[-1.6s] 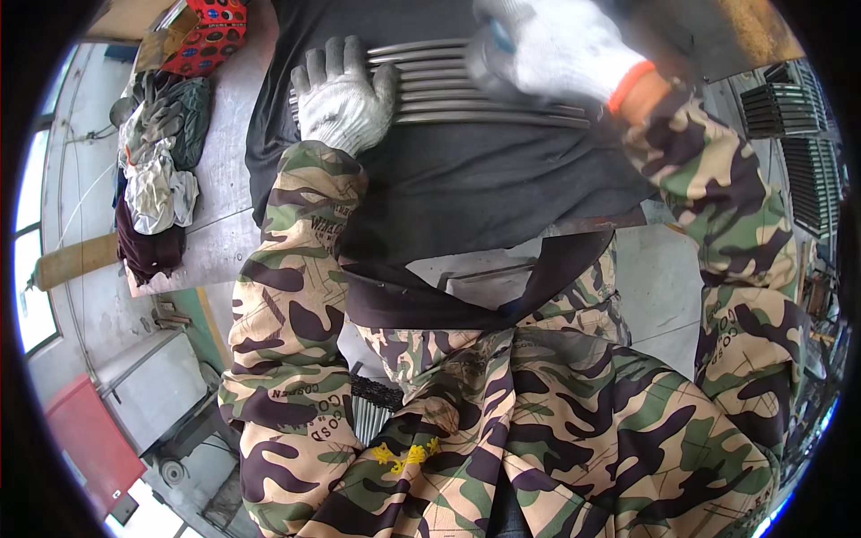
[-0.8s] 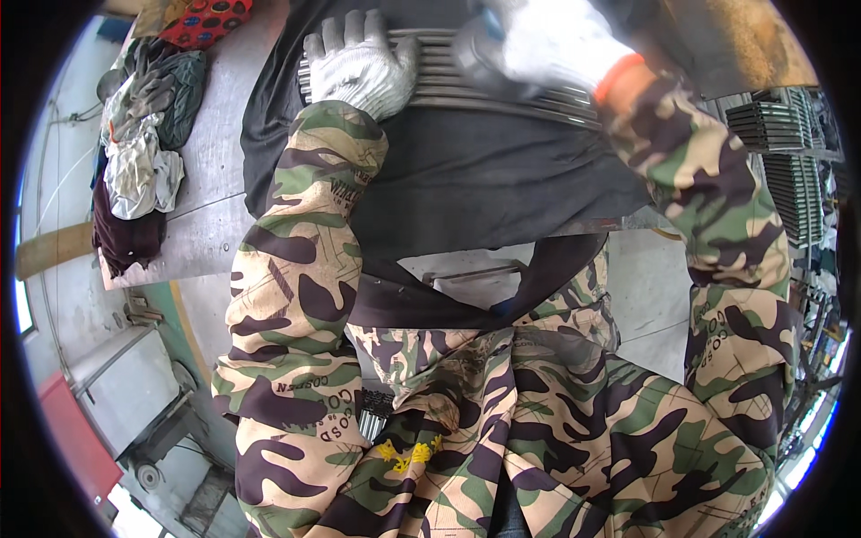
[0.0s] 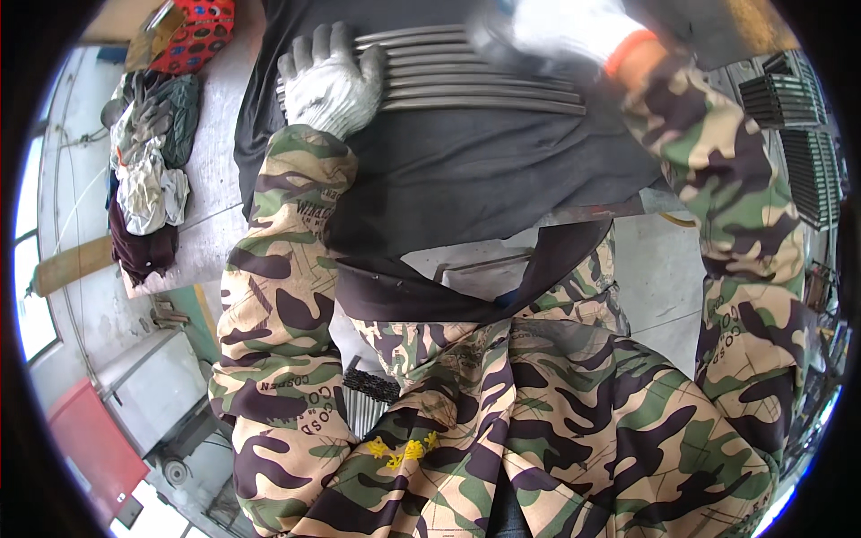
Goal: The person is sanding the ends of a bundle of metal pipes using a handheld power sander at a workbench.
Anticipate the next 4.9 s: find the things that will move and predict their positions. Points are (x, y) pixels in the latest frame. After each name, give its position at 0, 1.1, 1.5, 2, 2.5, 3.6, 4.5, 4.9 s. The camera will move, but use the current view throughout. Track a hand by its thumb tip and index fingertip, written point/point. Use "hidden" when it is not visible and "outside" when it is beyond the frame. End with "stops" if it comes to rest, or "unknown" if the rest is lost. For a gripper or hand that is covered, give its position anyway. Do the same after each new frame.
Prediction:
blue handheld power sander: (500, 24) (492, 31) (500, 36) (461, 29) (459, 50) (484, 32) (513, 65) (506, 72)
bundle of metal pipes: (433, 70) (433, 82) (430, 75) (443, 80) (442, 76) (435, 92) (431, 99) (436, 84)
left hand: (373, 52)/(344, 29) (385, 61)/(351, 35) (364, 56)/(333, 28) (368, 50)/(326, 27) (373, 39)/(333, 19) (406, 51)/(375, 22) (414, 63)/(384, 30) (416, 25)/(388, 3)
right hand: outside (487, 9)/outside (490, 28)/outside (448, 16)/outside (449, 39)/(442, 9) (483, 17)/outside (512, 53)/(507, 24) (508, 57)/(500, 33)

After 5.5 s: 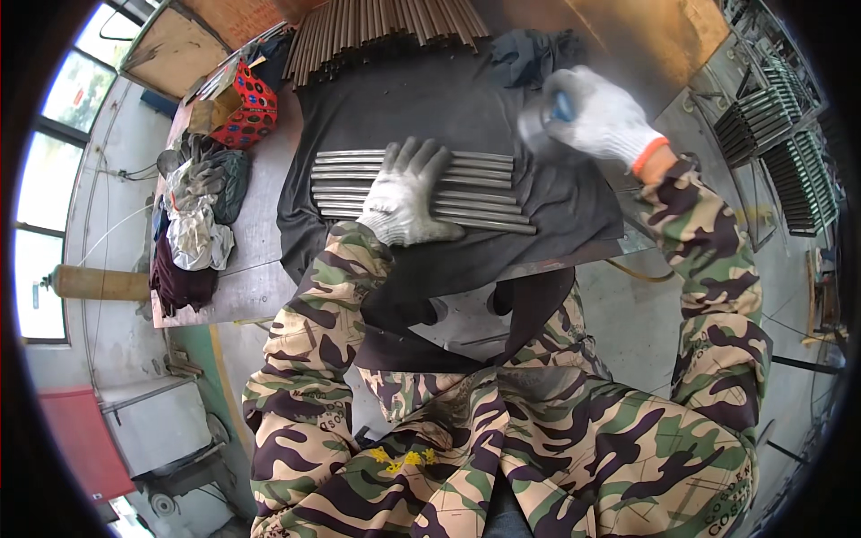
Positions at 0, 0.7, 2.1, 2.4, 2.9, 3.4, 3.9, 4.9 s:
blue handheld power sander: (550, 118) (596, 94) (511, 133) (508, 136) (498, 119) (489, 118) (469, 131) (431, 137)
bundle of metal pipes: (417, 187) (412, 167) (425, 152) stops
left hand: (450, 226)/(439, 145) (446, 195)/(407, 123) (407, 142)/(373, 117) (408, 145)/(373, 121) (416, 143)/(382, 120) (411, 144)/(377, 120) (414, 141)/(389, 115) (386, 146)/(362, 128)
right hand: (555, 116)/(554, 96) (594, 89)/(598, 66) (510, 131)/(508, 112) (506, 131)/(503, 110) (494, 109)/(494, 89) (484, 111)/(484, 91) (462, 125)/(460, 106) (421, 129)/(420, 104)

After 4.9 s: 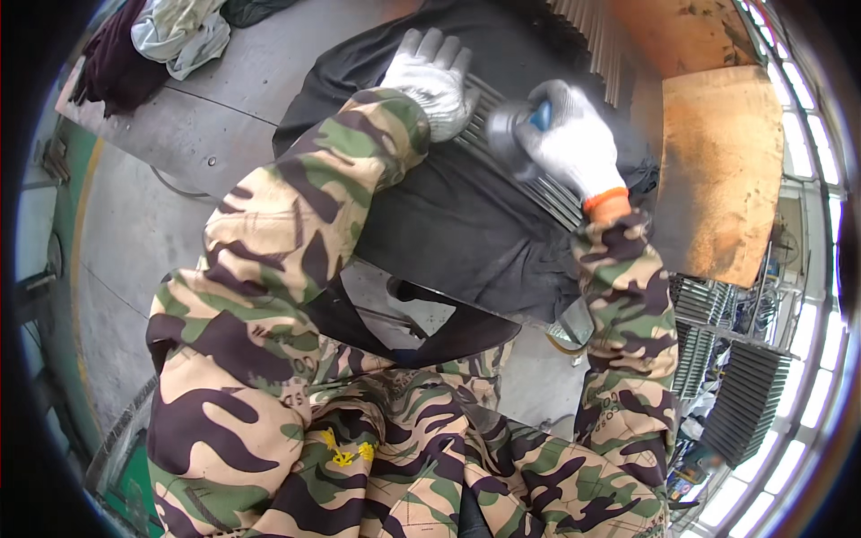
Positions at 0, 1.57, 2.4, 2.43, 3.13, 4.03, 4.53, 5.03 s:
blue handheld power sander: (523, 132) (555, 158) (536, 128) (544, 125) (551, 151) (499, 108) (558, 177) (553, 174)
bundle of metal pipes: (491, 134) (479, 128) (486, 132) (490, 132) (491, 135) (473, 138) (484, 133) (474, 137)
left hand: (468, 93)/(462, 56) (443, 62)/(435, 30) (461, 76)/(455, 39) (463, 76)/(457, 41) (453, 71)/(451, 36) (456, 83)/(458, 50) (455, 58)/(453, 27) (437, 67)/(439, 44)
right hand: (527, 120)/(540, 99) (575, 156)/(586, 139) (554, 125)/(561, 105) (556, 125)/(563, 106) (569, 145)/(570, 126) (532, 100)/(536, 94) (578, 173)/(586, 156) (578, 175)/(585, 155)

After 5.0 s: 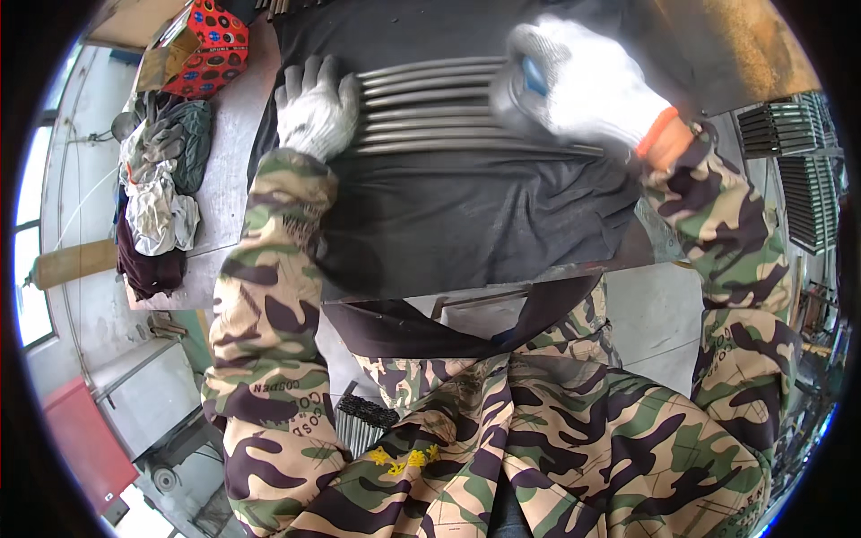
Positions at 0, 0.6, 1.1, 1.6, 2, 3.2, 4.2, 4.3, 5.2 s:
blue handheld power sander: (525, 87) (491, 46) (642, 88) (666, 111) (692, 121) stops
bundle of metal pipes: (439, 106) (448, 126) (425, 126) (416, 119) (433, 118) (438, 127) (447, 112) (440, 113) (438, 116)
left hand: (351, 85)/(339, 65) (373, 127)/(336, 86) (441, 174)/(431, 80) (438, 160)/(410, 75) (348, 172)/(309, 94) (363, 190)/(311, 115) (360, 140)/(317, 93) stops
right hand: (532, 74)/(524, 47) (496, 30)/(490, 13) (649, 89)/(645, 55) (666, 111)/(666, 82) (540, 121)/(544, 63) (656, 62)/(655, 38) (377, 127)/(363, 77) (427, 96)/(426, 50) (454, 109)/(437, 60)

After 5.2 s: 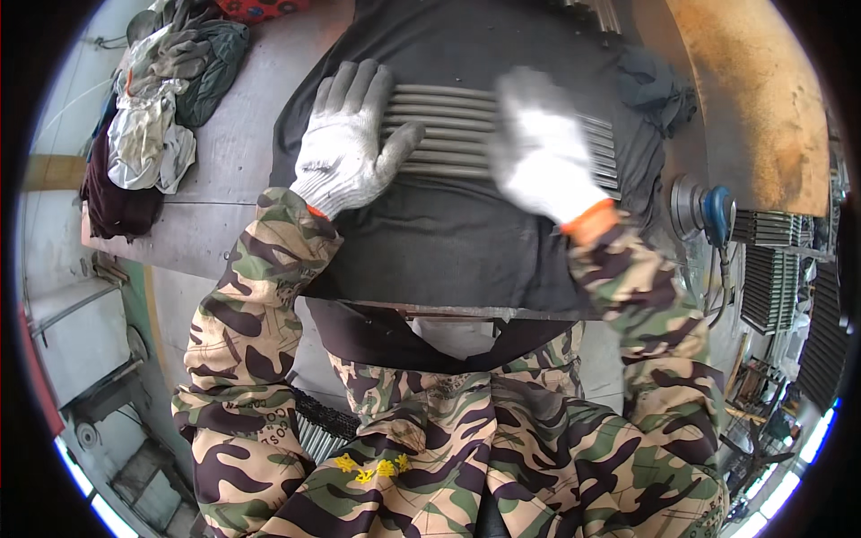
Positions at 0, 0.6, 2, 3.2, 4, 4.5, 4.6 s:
bundle of metal pipes: (487, 134) (484, 127) (491, 117) (499, 111) (498, 114) stops
left hand: (406, 132)/(377, 70) (392, 110)/(371, 62) (392, 88)/(385, 52) (381, 106)/(371, 56) (368, 118)/(369, 65) (388, 110)/(372, 54) (357, 105)/(345, 57)
right hand: (501, 133)/(503, 82) (579, 147)/(586, 100) (387, 143)/(397, 81) (484, 118)/(493, 74) (391, 127)/(401, 78) (431, 120)/(459, 56) (366, 138)/(375, 66)

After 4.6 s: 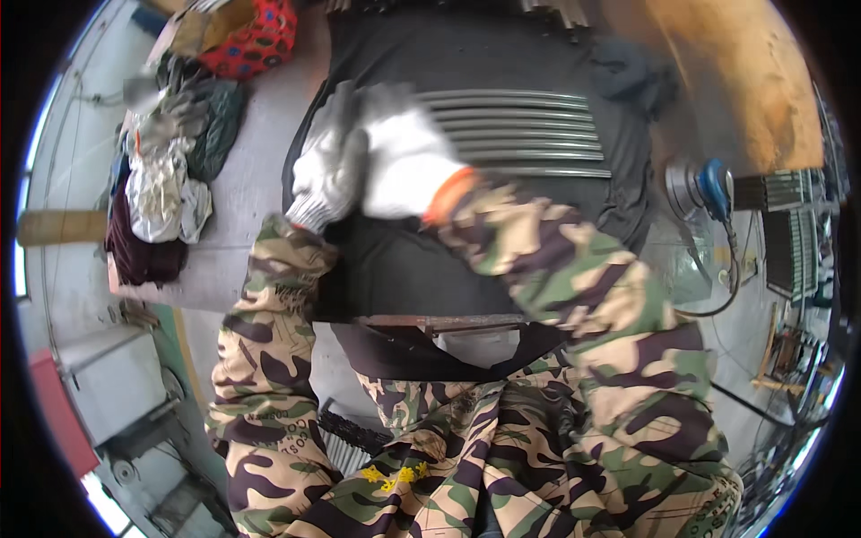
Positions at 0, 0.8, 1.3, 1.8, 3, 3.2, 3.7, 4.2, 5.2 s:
left hand: (345, 146)/(326, 102) (374, 150)/(347, 100) (364, 149)/(348, 104) (358, 167)/(344, 118) (355, 162)/(342, 116) (357, 162)/(341, 116) (396, 186)/(364, 113) (380, 187)/(361, 102) (395, 182)/(371, 100)
right hand: (359, 175)/(356, 106) (518, 109)/(534, 63) (448, 115)/(449, 75) (359, 166)/(366, 118) (561, 145)/(563, 100) (614, 147)/(617, 106) (594, 179)/(590, 123) (586, 171)/(570, 104) (615, 73)/(635, 48)

